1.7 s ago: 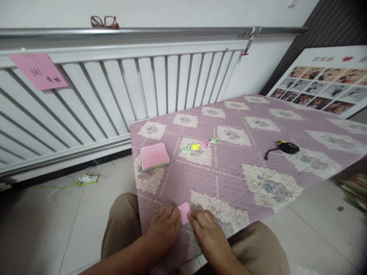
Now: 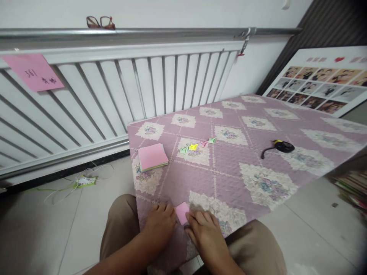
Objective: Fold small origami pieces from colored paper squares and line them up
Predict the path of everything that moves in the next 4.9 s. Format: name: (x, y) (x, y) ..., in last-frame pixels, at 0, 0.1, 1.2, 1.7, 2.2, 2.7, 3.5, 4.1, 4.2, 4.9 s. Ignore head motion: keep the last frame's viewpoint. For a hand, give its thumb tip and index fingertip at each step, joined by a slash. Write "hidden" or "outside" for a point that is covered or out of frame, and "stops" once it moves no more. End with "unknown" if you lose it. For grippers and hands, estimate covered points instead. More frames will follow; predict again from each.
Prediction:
left hand: (176, 220)/(175, 213) (176, 221)/(175, 213) (175, 214)/(173, 213) (175, 212)/(173, 211) (177, 215)/(176, 215) (177, 217)/(175, 218) (180, 214)/(178, 218) (178, 213)/(185, 212) (178, 213)/(184, 211) (180, 224)/(180, 219)
right hand: (187, 224)/(185, 215) (189, 225)/(186, 215) (189, 215)/(190, 219) (187, 225)/(186, 218) (186, 219)/(187, 218) (187, 216)/(188, 220) (189, 214)/(189, 222) (191, 214)/(189, 217) (191, 214)/(190, 217) (190, 227)/(184, 218)

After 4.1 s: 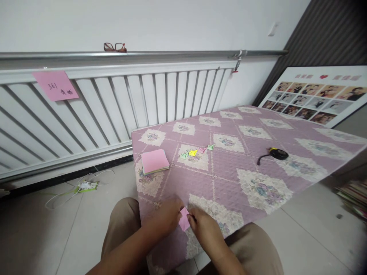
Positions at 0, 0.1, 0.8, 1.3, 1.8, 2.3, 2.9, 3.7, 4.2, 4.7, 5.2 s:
small pink folded origami paper: (184, 219) (184, 219) (183, 220) (184, 216) (184, 215) (183, 215) (183, 214) (183, 214) (183, 214) (186, 212) (186, 212)
left hand: (179, 214)/(185, 212) (179, 213)/(184, 212) (180, 225)/(180, 220) (177, 218)/(178, 221) (177, 214)/(176, 218) (178, 213)/(175, 215) (179, 214)/(175, 213) (179, 212)/(175, 212) (179, 212)/(175, 212) (182, 218)/(183, 217) (182, 221)/(185, 218)
right hand: (190, 215)/(189, 218) (190, 215)/(190, 218) (190, 227)/(184, 218) (189, 222)/(187, 221) (190, 218)/(191, 222) (189, 213)/(193, 222) (188, 212)/(193, 222) (188, 213)/(194, 222) (188, 214)/(194, 222) (189, 213)/(193, 220) (194, 228)/(188, 217)

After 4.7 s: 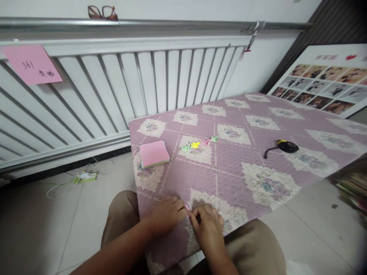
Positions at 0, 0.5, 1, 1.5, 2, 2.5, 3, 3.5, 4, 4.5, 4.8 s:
left hand: (183, 214)/(184, 213) (183, 218)/(186, 214) (183, 217)/(187, 213) (183, 217)/(188, 213) (176, 208)/(180, 209) (177, 222)/(180, 213) (178, 223)/(184, 213) (173, 218)/(178, 214) (180, 212)/(181, 211) (181, 215)/(187, 216) (183, 212)/(182, 199)
right hand: (191, 210)/(195, 217) (196, 225)/(190, 214) (198, 226)/(191, 216) (197, 229)/(189, 215) (185, 231)/(181, 214) (187, 229)/(185, 216) (196, 228)/(190, 218) (194, 222)/(190, 217) (193, 215)/(191, 214) (192, 218)/(192, 222) (193, 218)/(194, 223)

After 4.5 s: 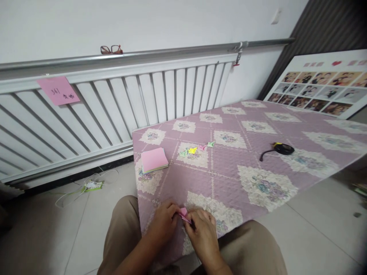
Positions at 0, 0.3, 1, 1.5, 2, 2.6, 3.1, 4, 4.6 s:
small pink folded origami paper: (183, 214) (185, 212) (183, 208) (187, 203) (190, 203) (194, 204) (192, 202) (195, 208) (196, 208)
left hand: (177, 214)/(182, 216) (178, 212)/(178, 200) (184, 202)/(182, 198) (188, 201)/(185, 193) (192, 202)/(187, 194) (198, 208)/(196, 210) (193, 203)/(192, 203) (195, 205)/(195, 207) (196, 205)/(195, 206)
right hand: (187, 217)/(187, 221) (188, 218)/(189, 222) (184, 215)/(185, 217) (189, 206)/(189, 211) (195, 203)/(194, 201) (199, 202)/(199, 210) (195, 204)/(193, 209) (198, 203)/(197, 206) (198, 203)/(197, 206)

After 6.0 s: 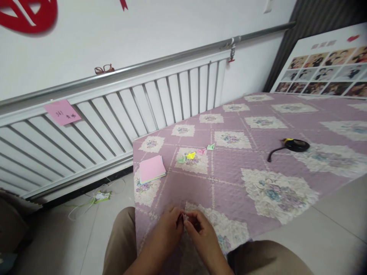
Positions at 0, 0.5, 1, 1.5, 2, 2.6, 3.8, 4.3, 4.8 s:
small pink folded origami paper: (185, 216) (185, 218) (181, 219) (184, 219) (183, 220) (184, 221) (187, 222) stops
left hand: (181, 220)/(186, 219) (182, 220)/(188, 218) (177, 220)/(184, 219) (182, 223)/(185, 223) (182, 223)/(178, 227) (184, 221)/(180, 221) (190, 226)/(188, 236) (193, 227)/(191, 241) (191, 229)/(190, 238)
right hand: (184, 219)/(184, 216) (185, 219)/(183, 219) (184, 223)/(177, 223) (182, 226)/(180, 229) (184, 226)/(181, 229) (186, 219)/(185, 224) (190, 215)/(190, 220) (192, 215)/(194, 226) (192, 214)/(193, 225)

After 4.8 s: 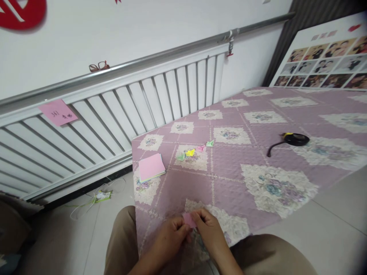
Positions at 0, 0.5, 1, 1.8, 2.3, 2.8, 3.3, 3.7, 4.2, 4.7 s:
left hand: (191, 225)/(191, 234) (189, 220)/(188, 228) (187, 215)/(186, 223) (183, 220)/(184, 223) (180, 220)/(181, 221) (179, 220)/(181, 220) (178, 220)/(182, 221) stops
right hand: (192, 211)/(193, 222) (191, 212)/(192, 223) (189, 215)/(191, 225) (190, 222)/(187, 220) stops

